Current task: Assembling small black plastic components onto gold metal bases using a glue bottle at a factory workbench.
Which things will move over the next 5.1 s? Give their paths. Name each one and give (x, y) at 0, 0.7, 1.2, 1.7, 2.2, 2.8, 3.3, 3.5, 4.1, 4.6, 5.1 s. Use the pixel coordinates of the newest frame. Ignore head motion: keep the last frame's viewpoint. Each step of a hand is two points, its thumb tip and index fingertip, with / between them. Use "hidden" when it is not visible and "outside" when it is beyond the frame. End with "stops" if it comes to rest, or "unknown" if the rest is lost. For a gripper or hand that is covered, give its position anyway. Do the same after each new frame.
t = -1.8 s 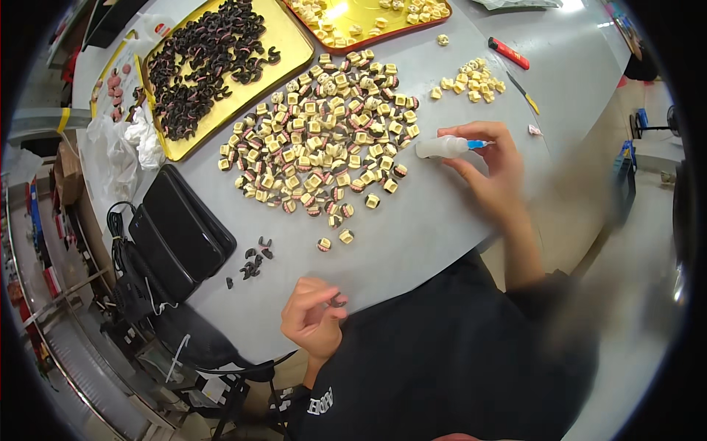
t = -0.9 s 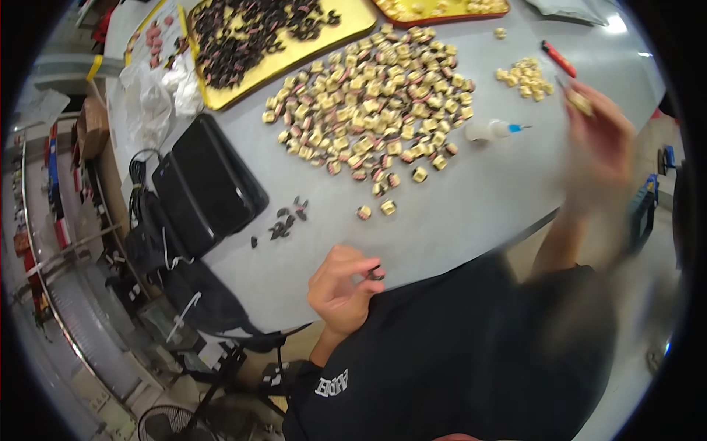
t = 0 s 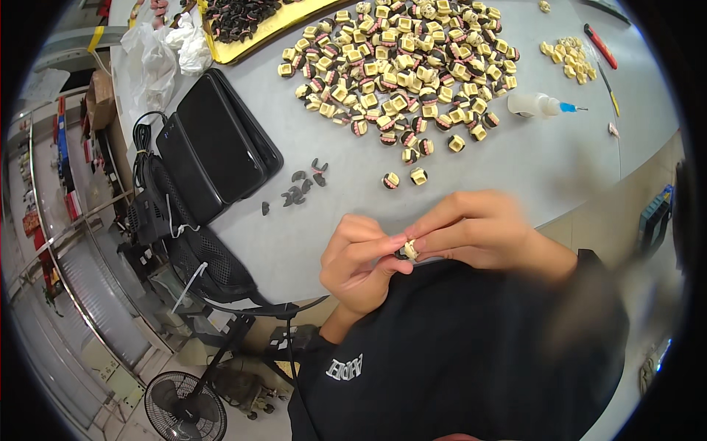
translucent glue bottle with blue nozzle: (536, 105) (536, 105) (536, 105) (536, 105) (536, 105) (536, 105) (536, 105) (536, 105) (536, 105) (536, 105) (553, 103)
small black curved plastic piece: (401, 252) (406, 245) (449, 190) (426, 246) (427, 257) (424, 275) (425, 146) stops
small pale gold base: (410, 250) (412, 244) (456, 187) (424, 254) (424, 263) (421, 280) (415, 149) stops
small black curved plastic piece: hidden hidden hidden hidden hidden hidden hidden hidden hidden (356, 196) (378, 204)
left hand: (420, 266)/(399, 239) (416, 254)/(399, 229) (368, 261)/(373, 222) (411, 266)/(398, 244) (431, 271)/(418, 257) (437, 290)/(426, 266) (337, 196)/(319, 181) (329, 185)/(320, 165) (348, 184)/(341, 164) (351, 210)/(343, 182) (384, 216)/(370, 182)
right hand: (425, 259)/(423, 248) (419, 249)/(406, 223) (475, 183)/(437, 176) (437, 271)/(430, 208) (434, 281)/(449, 227) (431, 286)/(427, 243) (441, 178)/(447, 167) (454, 162)/(457, 153) (483, 186)/(485, 185) (543, 119)/(578, 90) (572, 109)/(549, 74)

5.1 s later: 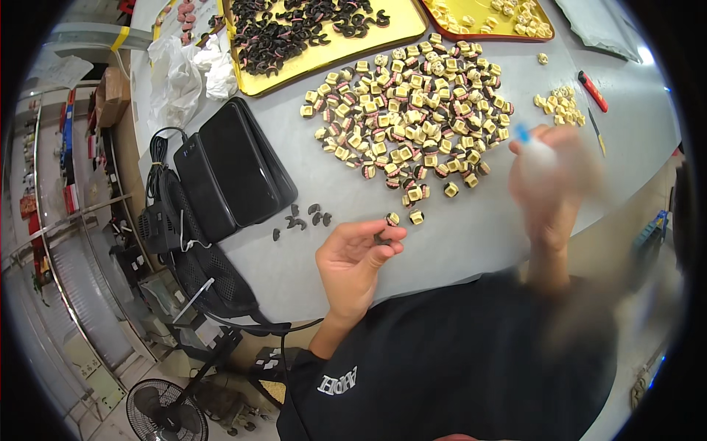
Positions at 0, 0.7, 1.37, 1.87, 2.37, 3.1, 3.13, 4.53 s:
translucent glue bottle with blue nozzle: (537, 159) (488, 213) (488, 217) (490, 218) (493, 219) (492, 224) (492, 224) (543, 149)
small black curved plastic piece: (382, 239) (410, 267) (412, 270) (414, 271) (415, 273) (416, 272) (416, 272) (389, 265)
left hand: (387, 250)/(377, 220) (422, 275)/(407, 250) (425, 283)/(411, 254) unknown
right hand: (553, 166)/(537, 132) (510, 213)/(487, 182) (501, 228)/(485, 187) (505, 229)/(487, 189) (503, 236)/(491, 193) (507, 243)/(497, 192) (506, 244)/(497, 191) (569, 128)/(574, 114)

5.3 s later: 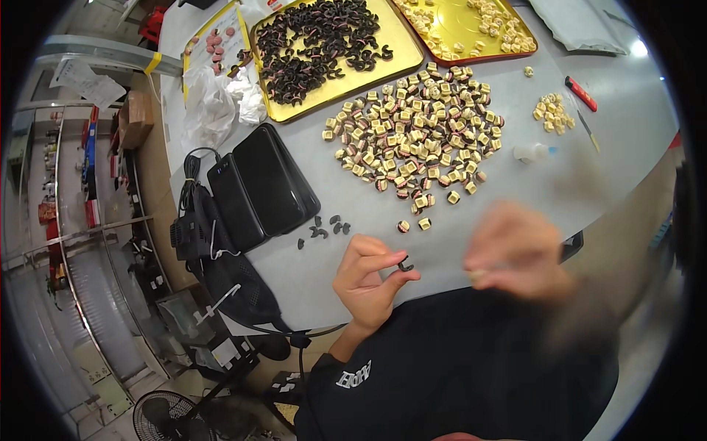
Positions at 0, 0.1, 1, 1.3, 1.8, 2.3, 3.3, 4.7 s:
translucent glue bottle with blue nozzle: (532, 152) (532, 152) (532, 152) (532, 152) (532, 152) (532, 152) (532, 152) (473, 209)
small black curved plastic piece: (404, 265) (404, 266) (419, 259) (428, 252) (427, 265) (431, 202) hidden hidden
small pale gold base: (476, 275) (435, 266) (427, 261) (431, 258) (429, 269) (435, 205) hidden hidden
small black curved plastic piece: hidden hidden hidden hidden hidden hidden (361, 256) (414, 272)
left hand: (423, 275)/(402, 254) (422, 276)/(402, 256) (428, 274)/(414, 252) (428, 272)/(417, 251) (420, 261)/(427, 255) (389, 253)/(382, 237) (354, 255)/(358, 250) (425, 279)/(412, 258)
right hand: (478, 281)/(480, 261) (441, 275)/(442, 248) (431, 271)/(415, 230) (433, 262)/(425, 216) (433, 268)/(422, 227) (444, 221)/(439, 201) (542, 162)/(557, 138) (485, 204)/(463, 184)

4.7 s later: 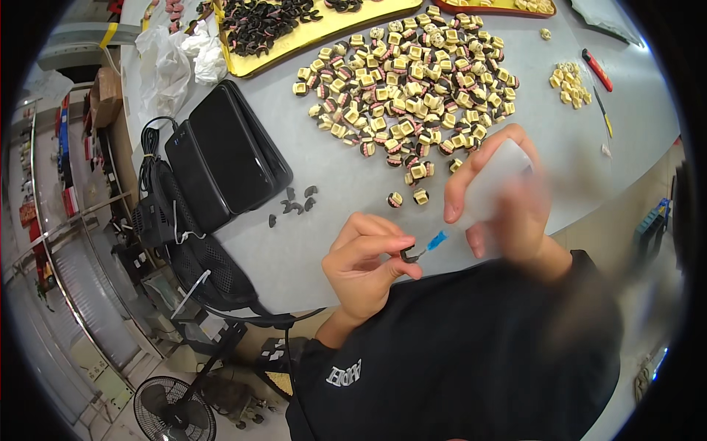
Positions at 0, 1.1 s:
right hand: (512, 187)/(479, 155) (499, 205)/(480, 168)

